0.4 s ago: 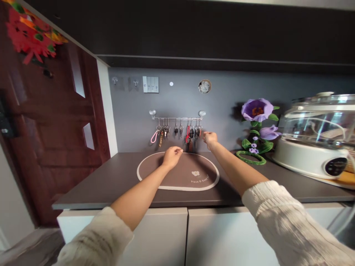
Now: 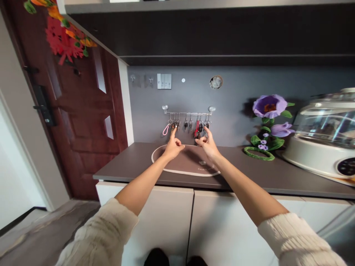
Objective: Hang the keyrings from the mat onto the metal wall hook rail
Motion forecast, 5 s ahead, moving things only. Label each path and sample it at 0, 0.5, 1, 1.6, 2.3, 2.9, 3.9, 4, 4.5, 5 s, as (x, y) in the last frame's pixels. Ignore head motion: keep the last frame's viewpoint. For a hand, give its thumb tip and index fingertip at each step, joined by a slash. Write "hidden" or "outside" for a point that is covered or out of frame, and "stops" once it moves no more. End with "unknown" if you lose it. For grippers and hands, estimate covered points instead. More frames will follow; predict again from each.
keyring with pink loop strap: (166, 129) (166, 129) (166, 129) (171, 126) (172, 121) (172, 117) (173, 153) (173, 153) (177, 150) (173, 151)
keyring with brown-gold charm: (172, 126) (172, 126) (172, 126) (178, 130) (178, 127) (178, 124) (172, 154) (173, 155) (175, 155) (168, 155)
keyring with silver keys: (176, 124) (176, 124) (176, 124) (178, 124) (178, 122) (179, 120) (179, 153) stops
keys with black fob: (187, 125) (187, 125) (187, 125) (187, 125) (187, 125) (187, 125) (189, 125) (189, 124) (191, 117) (191, 143)
key bunch with red straps: (199, 129) (199, 129) (199, 129) (200, 128) (203, 127) (206, 123) (200, 158) stops
keyring with dark-headed keys: (207, 126) (207, 126) (207, 126) (206, 125) (210, 123) (211, 115) hidden hidden hidden hidden
left hand: (185, 146)/(176, 129) (176, 158)/(168, 135) (172, 137)/(162, 127) (182, 125)/(177, 126) unknown
right hand: (197, 139)/(204, 128) (194, 156)/(204, 137) (203, 139)/(209, 132) (198, 125)/(205, 124) (203, 122)/(212, 123) (204, 115)/(211, 112) (183, 127)/(190, 125) unknown

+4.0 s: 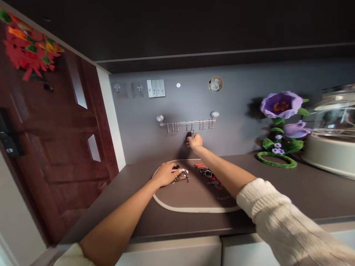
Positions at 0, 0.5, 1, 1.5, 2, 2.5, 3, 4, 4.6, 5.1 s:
keyring with pink loop strap: (177, 174) (182, 172) (178, 174) (178, 174) (178, 174) (178, 174) (178, 174) (180, 169) (179, 161) (182, 156)
keys with black fob: (190, 134) (193, 127) (197, 158) (193, 171) stops
left hand: (182, 169)/(179, 168) (189, 173)/(190, 173) (180, 159)/(180, 162) (180, 150)/(176, 153) (163, 147)/(164, 165) (163, 148)/(164, 167) (181, 159)/(178, 162) (179, 164)/(182, 166) (177, 157)/(179, 158) (178, 155)/(179, 154)

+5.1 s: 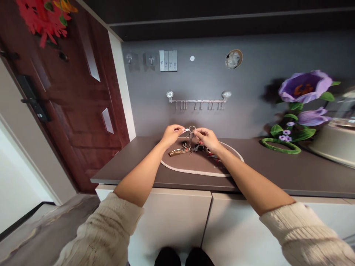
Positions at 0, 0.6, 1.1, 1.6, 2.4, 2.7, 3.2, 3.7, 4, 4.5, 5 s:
keyring with pink loop strap: (188, 131) (189, 140) (189, 144) (184, 136) (171, 115) (172, 118) stops
keyring with brown-gold charm: (177, 151) (177, 151) (177, 151) (177, 151) (177, 151) (177, 151) (177, 151) (177, 151) (181, 148) (187, 143) (186, 139)
left hand: (185, 130)/(186, 130) (191, 136)/(190, 135) (192, 131)/(191, 133) (183, 124)/(184, 126) (161, 121)/(164, 123) (160, 121)/(163, 123) (168, 123)/(169, 124) (189, 144)/(186, 145) (190, 150)/(186, 150) (185, 142)/(185, 141) (183, 134)/(185, 132)
right hand: (194, 132)/(193, 133) (198, 127)/(197, 130) (195, 129)/(194, 132) (186, 125)/(186, 127) (178, 112)/(177, 111) (177, 114)/(177, 114) (180, 117)/(180, 115) (193, 131)/(192, 129) (193, 138)/(191, 137) (193, 139)/(191, 138) (191, 136)/(190, 136)

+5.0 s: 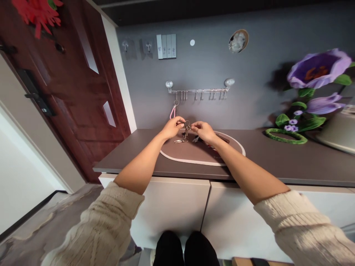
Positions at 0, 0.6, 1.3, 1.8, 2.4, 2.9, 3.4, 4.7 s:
keyring with brown-gold charm: (186, 129) (187, 125) (185, 131) (187, 115) (179, 106) (180, 110) stops
left hand: (183, 125)/(186, 123) (185, 122)/(185, 119) (187, 122)/(187, 122) (175, 117)/(177, 121) (170, 115)/(173, 118) (170, 116)/(173, 118) (173, 118)/(175, 120) (186, 137)/(186, 140)
right hand: (192, 127)/(190, 127) (190, 122)/(190, 122) (195, 119)/(195, 121) (193, 104)/(193, 107) (185, 99)/(184, 98) (185, 102)/(183, 102) (186, 104)/(184, 105) (193, 137)/(189, 138)

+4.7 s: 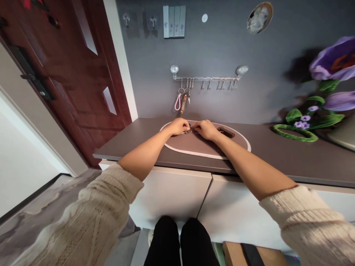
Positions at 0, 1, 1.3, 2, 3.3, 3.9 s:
keyring with silver keys: (189, 130) (190, 123) (190, 122) (193, 120) (191, 95) (189, 96)
left hand: (189, 129)/(189, 132) (191, 116)/(191, 117) (190, 115)/(190, 115) (193, 114)/(193, 114) (180, 111)/(182, 113) (180, 110)/(182, 112)
right hand: (196, 128)/(192, 130) (193, 120)/(192, 119) (194, 117)/(193, 117) (197, 114)/(197, 116) (195, 90)/(195, 87) (193, 90)/(192, 89)

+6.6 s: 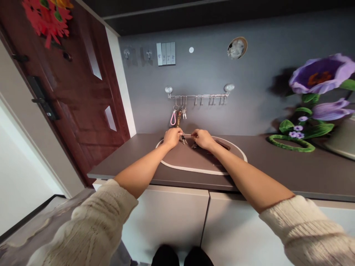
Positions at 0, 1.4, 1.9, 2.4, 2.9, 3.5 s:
keyring with small black key: (184, 139) (191, 128) (189, 108) (187, 108) (188, 110) (188, 112)
left hand: (181, 133)/(183, 135) (183, 127)/(186, 128) (180, 128)/(182, 129) stops
right hand: (193, 137)/(191, 136) (192, 125)/(193, 127) (192, 107)/(191, 106) (189, 104)/(187, 104) (189, 107)/(188, 107) (193, 108)/(191, 108)

